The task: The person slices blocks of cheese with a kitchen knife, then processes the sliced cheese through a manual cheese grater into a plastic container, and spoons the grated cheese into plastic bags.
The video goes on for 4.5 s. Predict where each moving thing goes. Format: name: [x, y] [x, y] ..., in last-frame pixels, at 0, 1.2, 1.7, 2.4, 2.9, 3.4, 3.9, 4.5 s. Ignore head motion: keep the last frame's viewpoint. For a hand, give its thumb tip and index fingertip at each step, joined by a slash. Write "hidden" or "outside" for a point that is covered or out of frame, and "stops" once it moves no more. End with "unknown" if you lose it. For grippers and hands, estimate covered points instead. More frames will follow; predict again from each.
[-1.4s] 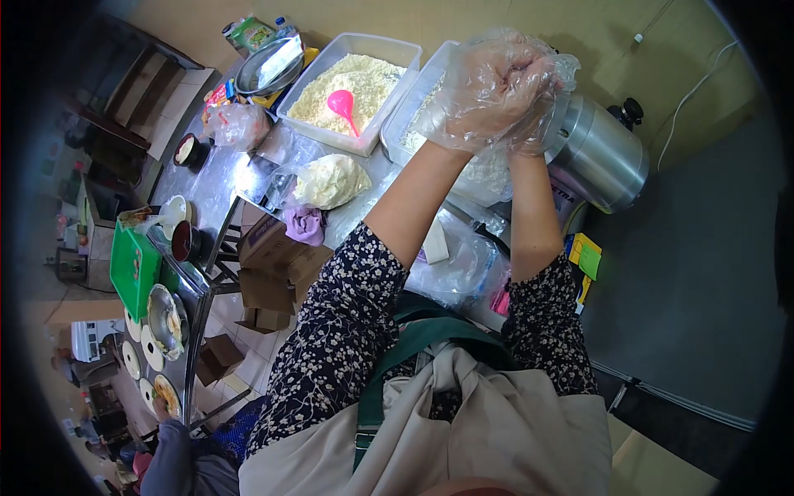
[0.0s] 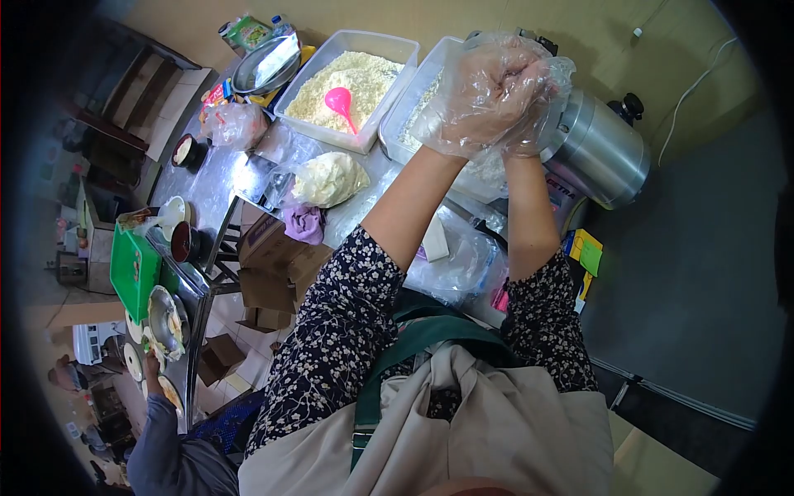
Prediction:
left hand: [546, 71]/[547, 77] [542, 79]/[540, 86] [544, 80]/[542, 92] [542, 83]/[537, 91] [543, 84]/[538, 91] [541, 84]/[535, 93] [540, 84]/[534, 93] [416, 114]/[422, 96]
right hand: [490, 72]/[501, 55] [488, 78]/[493, 63] [507, 76]/[499, 65] [529, 82]/[500, 61] [545, 100]/[510, 53] [546, 96]/[507, 57] [534, 86]/[499, 58] [496, 75]/[492, 74]

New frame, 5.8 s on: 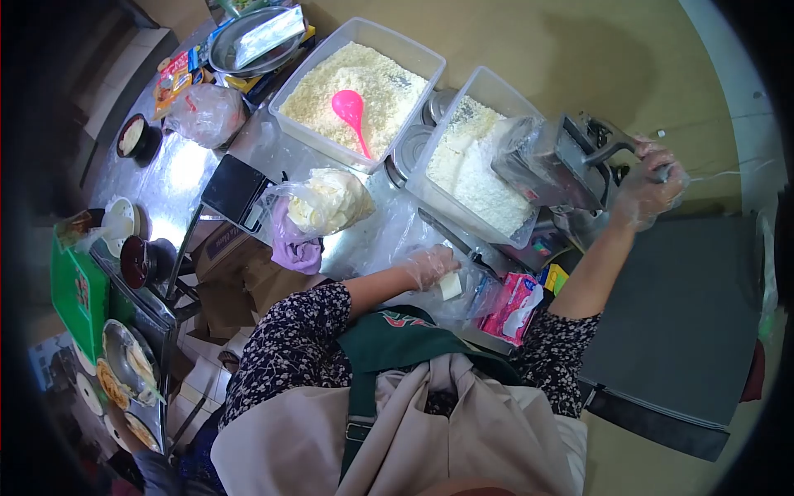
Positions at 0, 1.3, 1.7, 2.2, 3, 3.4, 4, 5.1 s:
metal grater press lever: [600, 154] [637, 137] stops
black-handled kitchen knife: [462, 246] [462, 246] [462, 246] [462, 246] [462, 246] [462, 246] [477, 268] [414, 288]
white cheese block: [444, 270] [426, 261] [428, 249] [420, 241] [410, 248] [420, 256] [408, 260] [408, 265]
white cheese block: [450, 288] [445, 284] [449, 281] [459, 275] [442, 262] stops
left hand: [442, 281]/[457, 266] [426, 278]/[428, 250] [432, 268]/[428, 240] [433, 247]/[422, 235] [415, 266]/[400, 249] [428, 271]/[423, 250] [414, 313]/[422, 298] [449, 239]/[449, 237]
right hand: [675, 166]/[650, 166] [673, 144]/[672, 126] [444, 297]/[457, 271] [457, 279]/[463, 262] [486, 263]/[488, 251] [485, 279]/[486, 259] [496, 325]/[504, 315] [415, 324]/[426, 321]

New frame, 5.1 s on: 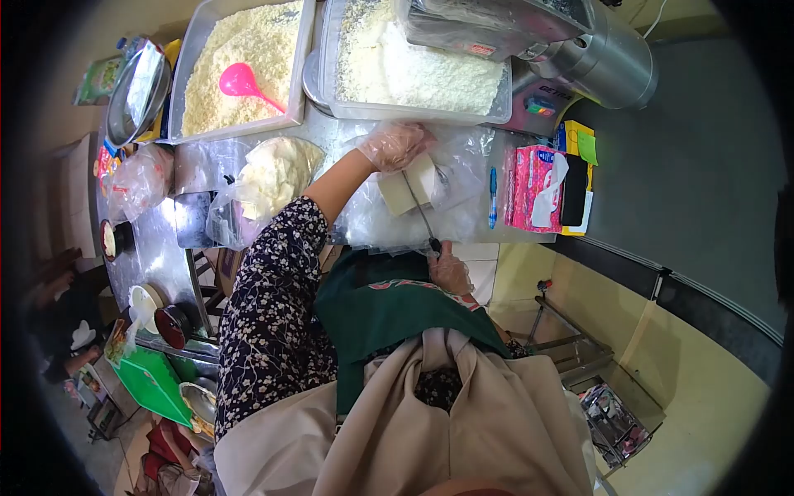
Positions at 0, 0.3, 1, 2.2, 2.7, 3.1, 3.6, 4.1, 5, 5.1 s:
black-handled kitchen knife: [421, 211] [417, 208] [408, 199] [472, 162] stops
white cheese block: [396, 192] [393, 192] [390, 190] outside outside outside hidden hidden hidden hidden
left hand: [421, 146]/[423, 142] [423, 148]/[429, 140] [396, 175]/[383, 126] unknown
right hand: [430, 254]/[445, 245] [427, 252]/[440, 242] [423, 244]/[423, 237] [512, 155]/[512, 135] unknown

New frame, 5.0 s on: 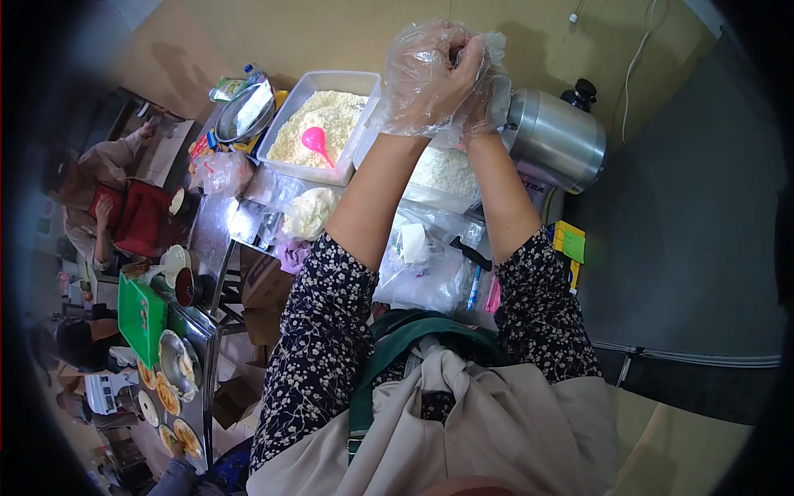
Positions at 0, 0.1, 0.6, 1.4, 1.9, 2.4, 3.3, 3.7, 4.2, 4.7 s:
metal grater press lever: [462, 68] [462, 69] [458, 75] [456, 83] [456, 84] [457, 86] [456, 90] stops
left hand: [480, 41]/[467, 47] [478, 43]/[466, 48] [472, 53]/[463, 59] [472, 60]/[467, 62] [470, 67]/[464, 71] [472, 69]/[465, 72] [469, 72]/[466, 74] [468, 75]/[464, 79] [464, 79]/[461, 81] [450, 77]/[445, 79]
right hand: [440, 51]/[437, 44] [440, 54]/[436, 45] [432, 62]/[434, 53] [434, 70]/[433, 68] [438, 70]/[435, 56] [440, 74]/[438, 61] [426, 86]/[431, 75] [433, 87]/[434, 77] [438, 84]/[439, 67] [474, 81]/[454, 68]

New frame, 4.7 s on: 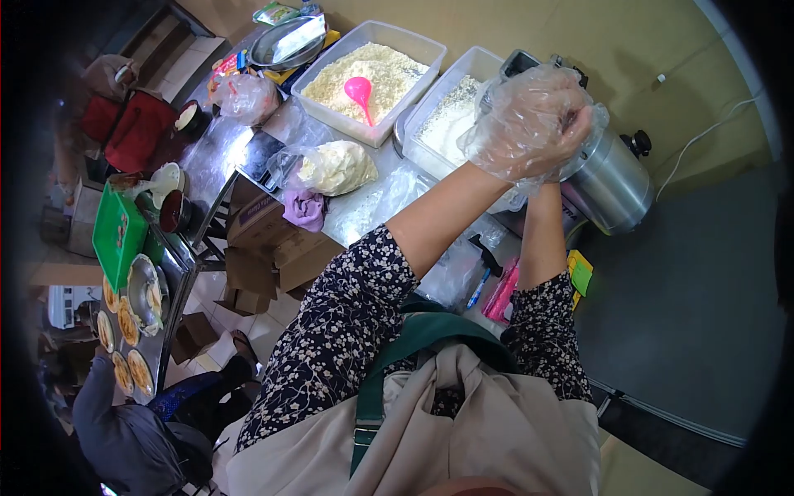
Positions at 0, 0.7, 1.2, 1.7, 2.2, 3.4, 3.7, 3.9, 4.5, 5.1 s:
metal grater press lever: [556, 112] [553, 107] [556, 98] [561, 97] [570, 80] [624, 60] [607, 41] stops
pink plastic spoon: [360, 94] [360, 94] [360, 94] [360, 94] [360, 94] [366, 70] [374, 52] [414, 78] [526, 196] [474, 140]
left hand: [587, 113]/[579, 111] [592, 130]/[583, 130] [608, 135]/[594, 133] [605, 144]/[602, 132] [428, 108]/[433, 86] [368, 73]/[370, 69] [357, 55]/[364, 50] [386, 88]/[395, 77] [434, 109]/[445, 80] [430, 110]/[437, 88]
right hand: [575, 110]/[559, 87] [591, 131]/[572, 111] [603, 131]/[581, 114] [601, 139]/[581, 129] [656, 75]/[631, 79] outside [660, 42]/[660, 22] [495, 88]/[486, 98] [517, 215]/[509, 226] [474, 153]/[482, 163]

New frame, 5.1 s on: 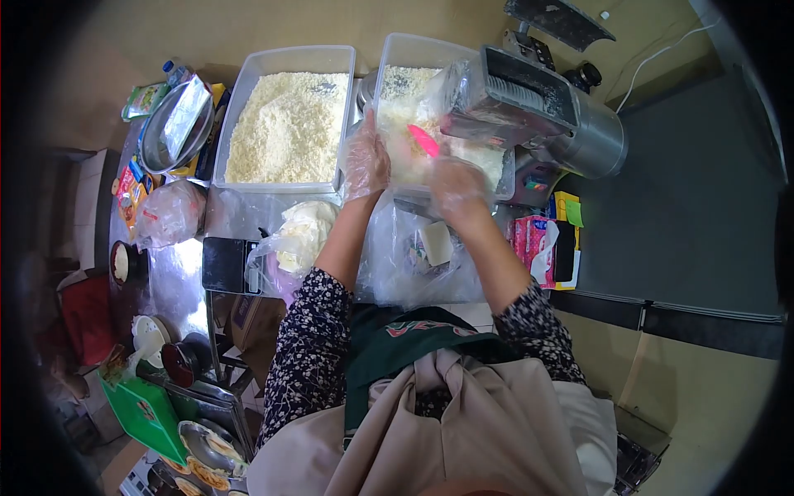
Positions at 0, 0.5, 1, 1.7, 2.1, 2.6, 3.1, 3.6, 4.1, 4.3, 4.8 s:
pink plastic spoon: [426, 143] [446, 140] [488, 151] [469, 165] [475, 171] stops
white cheese block: [435, 243] [435, 243] [435, 243] [435, 243] [423, 242] [425, 236] [408, 231] [523, 182] [489, 72] [509, 93] [509, 93]
clear plastic cheese wrapper: [422, 254] [422, 254] [422, 254] [422, 254] [421, 263] [428, 259] [452, 257] [499, 289] [437, 254] [427, 254] [456, 260]
left hand: [377, 138]/[370, 110] [376, 135]/[371, 108] [375, 138]/[370, 111] [371, 147]/[349, 128] [415, 263]/[408, 243] [439, 246]/[415, 235] [414, 235]/[411, 223] [502, 231]/[478, 168] [448, 283]/[440, 255] [429, 268]/[423, 266] [442, 249]/[431, 240]
right hand: [445, 167]/[451, 169] [444, 152]/[448, 158] [490, 159]/[495, 161] [489, 192]/[499, 181] [422, 246]/[435, 212] [435, 243]/[437, 221] [458, 237]/[454, 213] [552, 193]/[541, 123] [524, 99]/[516, 72] [525, 180]/[520, 160] [464, 250]/[461, 227]

